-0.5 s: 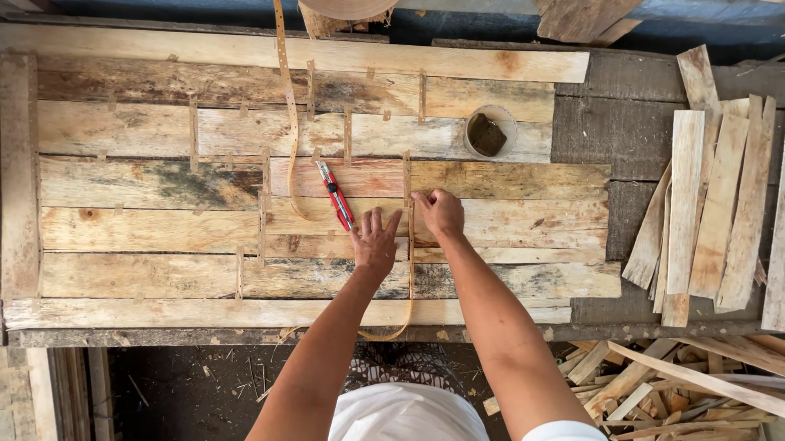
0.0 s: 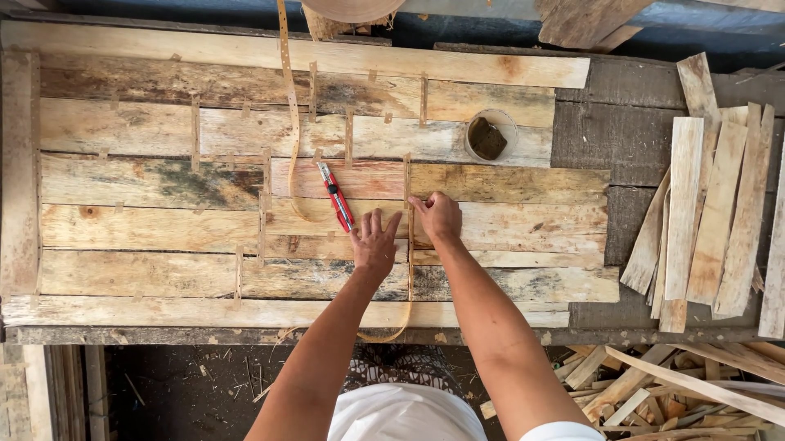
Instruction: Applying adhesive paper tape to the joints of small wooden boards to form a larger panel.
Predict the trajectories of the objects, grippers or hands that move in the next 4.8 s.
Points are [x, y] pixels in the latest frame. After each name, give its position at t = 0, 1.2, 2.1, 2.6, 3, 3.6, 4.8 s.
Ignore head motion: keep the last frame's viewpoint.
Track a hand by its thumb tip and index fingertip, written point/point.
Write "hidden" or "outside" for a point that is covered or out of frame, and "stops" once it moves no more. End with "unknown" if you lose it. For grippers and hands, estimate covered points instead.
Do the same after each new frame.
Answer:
right hand: [409, 201]/[427, 213] [408, 210]/[428, 217] [409, 219]/[429, 219] [411, 223]/[428, 221] [407, 226]/[426, 219] [414, 225]/[429, 226] [410, 230]/[427, 228]

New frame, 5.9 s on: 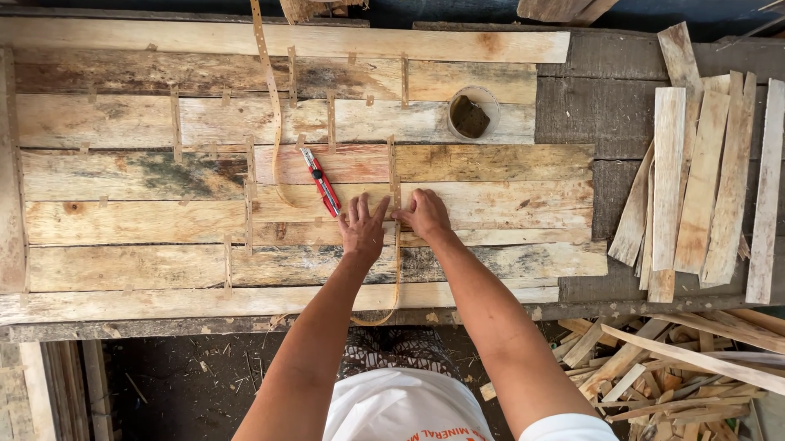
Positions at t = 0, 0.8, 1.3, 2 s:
right hand: [390, 217]/[415, 211] [390, 218]/[415, 211] [389, 218]/[415, 213] [402, 189]/[417, 198]

